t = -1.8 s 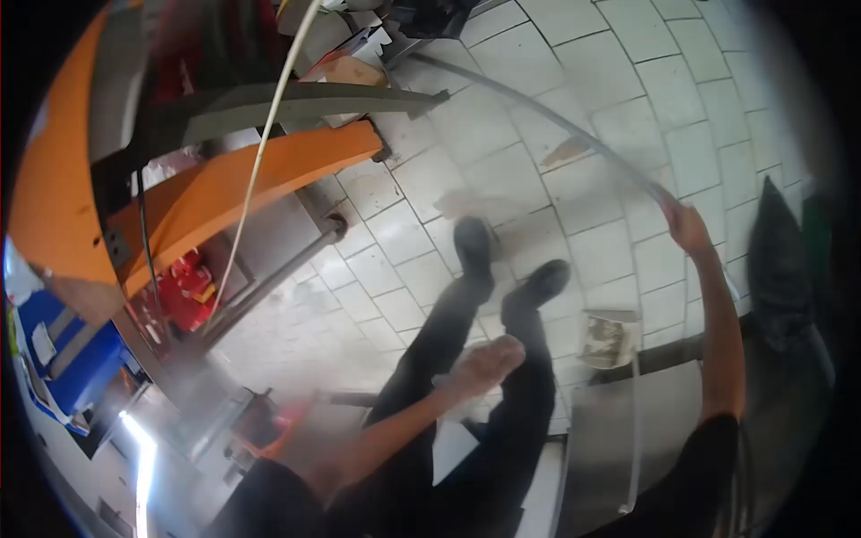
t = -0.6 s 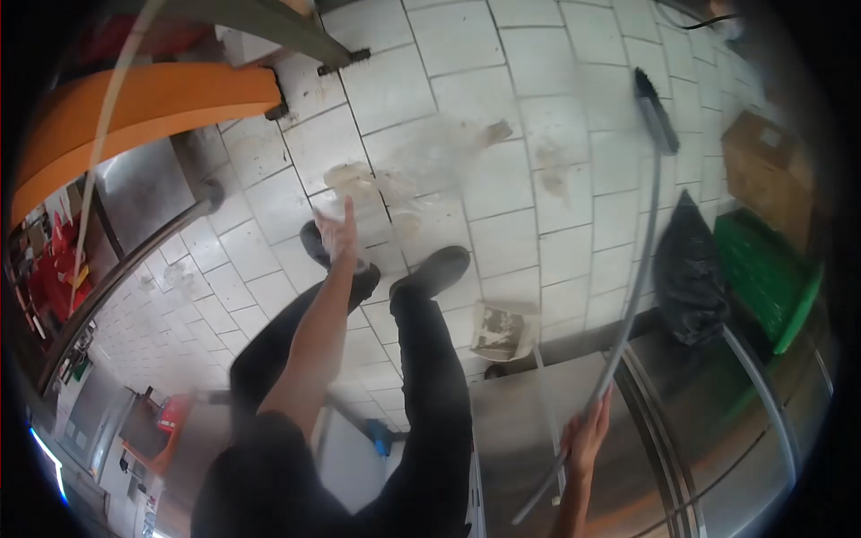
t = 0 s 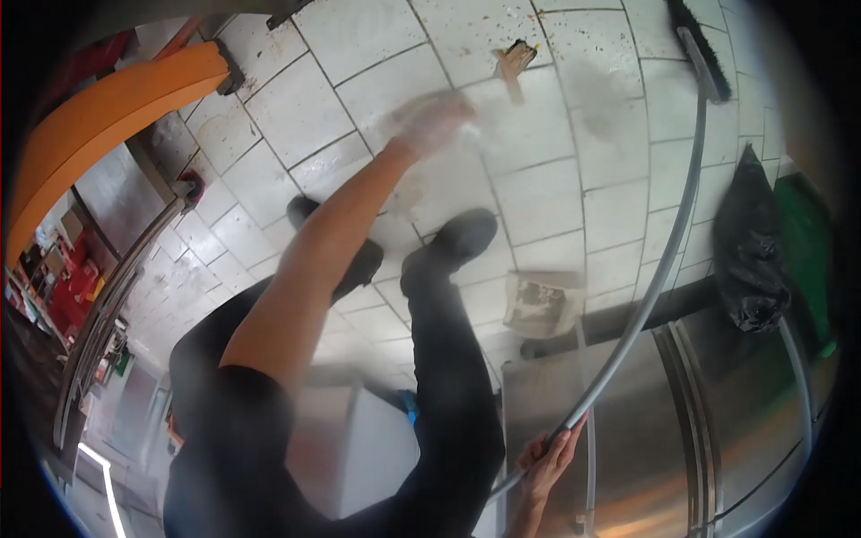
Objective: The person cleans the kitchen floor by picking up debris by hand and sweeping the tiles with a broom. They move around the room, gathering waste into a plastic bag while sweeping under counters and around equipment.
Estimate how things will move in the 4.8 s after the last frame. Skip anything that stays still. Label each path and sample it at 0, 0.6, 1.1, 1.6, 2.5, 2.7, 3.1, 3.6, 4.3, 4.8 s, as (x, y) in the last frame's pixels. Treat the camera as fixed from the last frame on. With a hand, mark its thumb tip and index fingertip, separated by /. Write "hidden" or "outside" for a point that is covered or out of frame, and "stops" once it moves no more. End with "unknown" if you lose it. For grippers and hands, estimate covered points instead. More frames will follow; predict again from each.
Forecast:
broom with grey handle and black bristles: (677, 229) (671, 217) (668, 210) (668, 224) (622, 243) (621, 259) (671, 251) (510, 401) (373, 315) (361, 317)
wad of crumpled clear plastic waste: (444, 121) (369, 179) (350, 179) (424, 118) (599, 99) (493, 180) (392, 208) (249, 287) (187, 368) (210, 388)
brown cardboard scrap: (514, 63) (514, 63) (514, 63) (514, 63) (617, 113) (580, 133) (442, 216) (237, 364) (191, 411) hidden
left hand: (459, 127)/(475, 121) (412, 205)/(411, 176) (365, 202)/(375, 181) (453, 119)/(455, 97) (596, 111)/(615, 113) (518, 187)/(533, 173) (408, 212)/(415, 208) (240, 304)/(248, 286) (187, 378)/(189, 372) (208, 392)/(213, 384)
right hand: (571, 431)/(585, 413) (558, 422)/(576, 405) (554, 418)/(573, 400) (555, 418)/(571, 398) (533, 398)/(539, 378) (540, 408)/(546, 388) (561, 423)/(593, 407) outside/(451, 529) (393, 448)/(414, 426) (399, 504)/(408, 498)

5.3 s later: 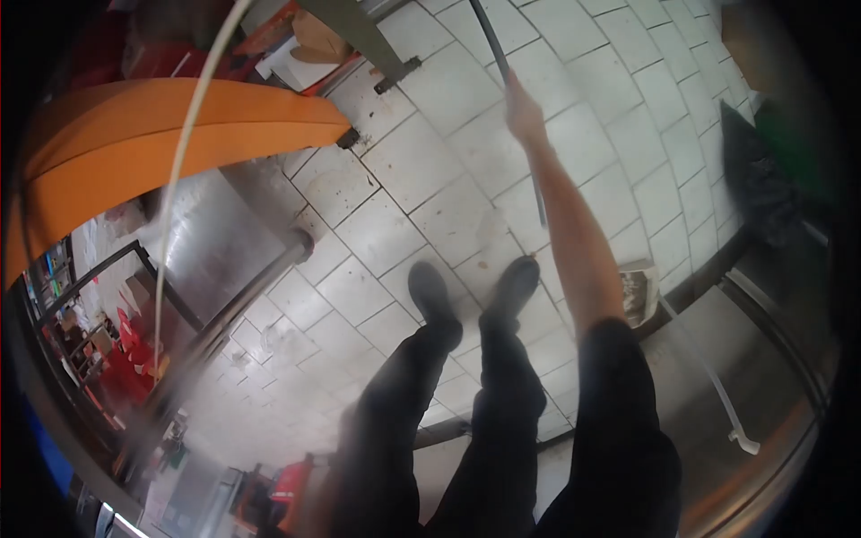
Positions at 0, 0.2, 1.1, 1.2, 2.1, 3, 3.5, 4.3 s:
broom with grey handle and black bristles: (499, 56) (543, 154) (628, 76) (663, 70) (669, 115) (699, 114) (723, 204) (697, 482)
wad of crumpled clear plastic waste: (354, 438) (359, 439) (360, 505) (372, 519) (392, 523) (412, 522) (397, 525) (319, 527)
left hand: (369, 415)/(368, 413) (372, 428)/(370, 427) (372, 503)/(376, 501) (382, 509)/(386, 506) (387, 518)/(397, 514) (422, 514)/(417, 511) (411, 517)/(411, 516) (320, 522)/(324, 517)
right hand: (512, 95)/(512, 75) (597, 335)/(600, 309) (799, 264)/(793, 225) (831, 256)/(821, 216) (821, 338)/(820, 306) (828, 304)/(826, 270) (774, 407)/(781, 372) outside/(675, 536)

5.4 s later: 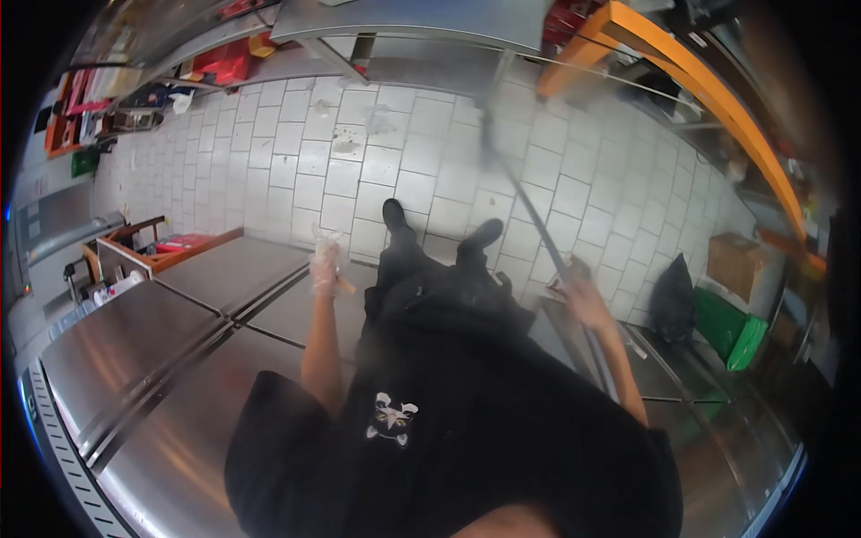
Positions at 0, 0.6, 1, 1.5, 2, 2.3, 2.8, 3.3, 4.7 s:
broom with grey handle and black bristles: (529, 208) (484, 247) (453, 200) (451, 184) (457, 169) (453, 167) (450, 164) (458, 155) (484, 171)
wad of crumpled clear plastic waste: (327, 257) (303, 164) (339, 158) (378, 137) (344, 102) (359, 90) (315, 109) (317, 98) (235, 213)
left hand: (335, 247)/(331, 249) (307, 161)/(308, 156) (345, 157)/(348, 152) (382, 134)/(386, 125) (352, 96)/(344, 87) (360, 91)/(359, 85) (319, 104)/(315, 97) (322, 95)/(319, 95) (244, 204)/(242, 199)
right hand: (568, 287)/(564, 274) (485, 286)/(483, 293) (430, 235)/(439, 241) (424, 213)/(433, 219) (429, 203)/(437, 209) (429, 199)/(438, 204) (428, 193)/(438, 198) (427, 207)/(439, 212) (476, 231)/(485, 222)

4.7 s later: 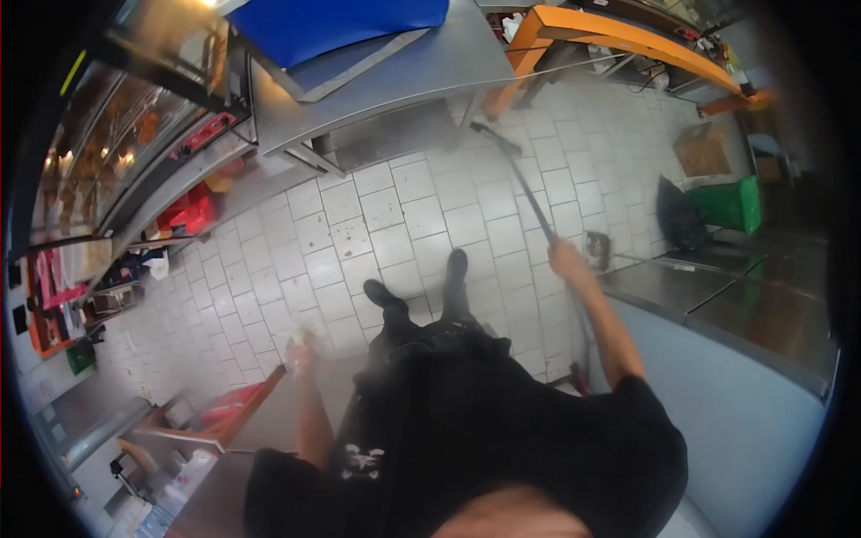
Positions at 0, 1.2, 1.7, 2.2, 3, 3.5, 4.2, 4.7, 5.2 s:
broom with grey handle and black bristles: (531, 199) (546, 174) (534, 204) (529, 191) (501, 226) (517, 231) (569, 219) (383, 254) (484, 277)
wad of crumpled clear plastic waste: (301, 348) (329, 377) (328, 381) (351, 403) (354, 373) (417, 238) (389, 242) (277, 316) (283, 342)
brown cardboard scrap: hidden hidden hidden hidden hidden (433, 236) (358, 283) (291, 328) hidden
left hand: (309, 336)/(301, 332) (330, 361)/(321, 357) (343, 368)/(328, 360) (352, 379)/(346, 378) (355, 362)/(348, 359) (428, 241)/(420, 233) (397, 238)/(388, 232) (279, 299)/(277, 302) (283, 332)/(283, 329)
right hand: (553, 249)/(553, 239) (561, 222)/(560, 213) (547, 248)/(546, 234) (534, 233)/(535, 227) (518, 250)/(518, 249) (559, 327)/(564, 313) (581, 279)/(587, 273) (396, 282)/(397, 287) (498, 326)/(501, 320)

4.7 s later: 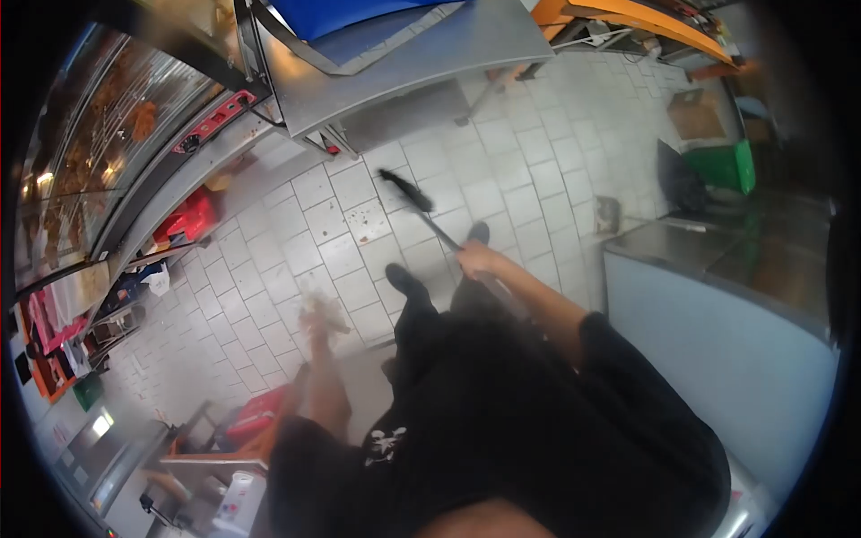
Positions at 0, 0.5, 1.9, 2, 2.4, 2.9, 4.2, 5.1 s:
broom with grey handle and black bristles: (441, 235) (547, 250) (583, 236) (595, 234) (509, 274) (308, 320) (312, 364) (284, 370)
wad of crumpled clear plastic waste: (320, 316) (329, 342) (413, 206) (449, 173) (529, 93) (555, 108) (523, 136) (502, 106)
brown cardboard scrap: (338, 327) hidden (406, 240) (434, 205) (501, 108) (529, 109) (494, 134) (471, 110)
left hand: (321, 297)/(317, 300) (329, 332)/(327, 328) (421, 208)/(410, 196) (461, 178)/(451, 164) (534, 98)/(533, 90) (563, 114)/(561, 110) (536, 153)/(535, 143) (514, 115)/(524, 112)
right hand: (459, 263)/(459, 268) (567, 296)/(565, 290) (580, 288)/(578, 280) (589, 271)/(587, 266) (467, 317)/(479, 312) (257, 348)/(269, 345) (221, 391)/(237, 392) (228, 379)/(230, 379)

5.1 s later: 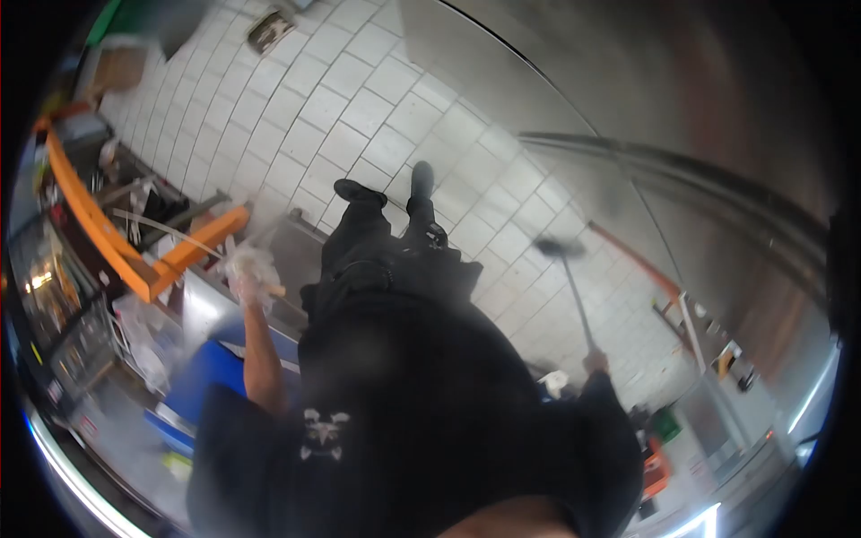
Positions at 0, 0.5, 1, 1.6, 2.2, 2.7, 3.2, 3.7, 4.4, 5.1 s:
broom with grey handle and black bristles: (577, 299) (414, 170) (260, 136) (304, 182) (462, 301) (503, 338) (431, 266) (561, 297) (522, 244) (593, 349)
wad of crumpled clear plastic waste: (252, 272) (289, 265) (315, 284) (462, 282) (543, 230) (548, 189) (521, 149) (501, 114) (571, 184) (603, 252)
brown cardboard scrap: (274, 289) (315, 279) (342, 285) (469, 251) (535, 207) (532, 167) (490, 133) (471, 101) (546, 169) (584, 263)
left hand: (250, 260)/(240, 248) (289, 258)/(280, 262) (311, 279)/(309, 289) (452, 283)/(455, 286) (540, 240)/(545, 239) (547, 199)/(553, 196) (517, 162)/(528, 157) (501, 122)/(515, 120) (567, 191)/(583, 183) (601, 261)/(608, 242)
right hand: (589, 358)/(591, 353) (535, 275)/(537, 263) (308, 79)/(315, 70) (307, 102)/(314, 90) (462, 290)/(461, 286) (475, 328)/(478, 319) (407, 272)/(399, 285) (542, 289)/(544, 285) (507, 269)/(501, 269) (580, 378)/(580, 371)

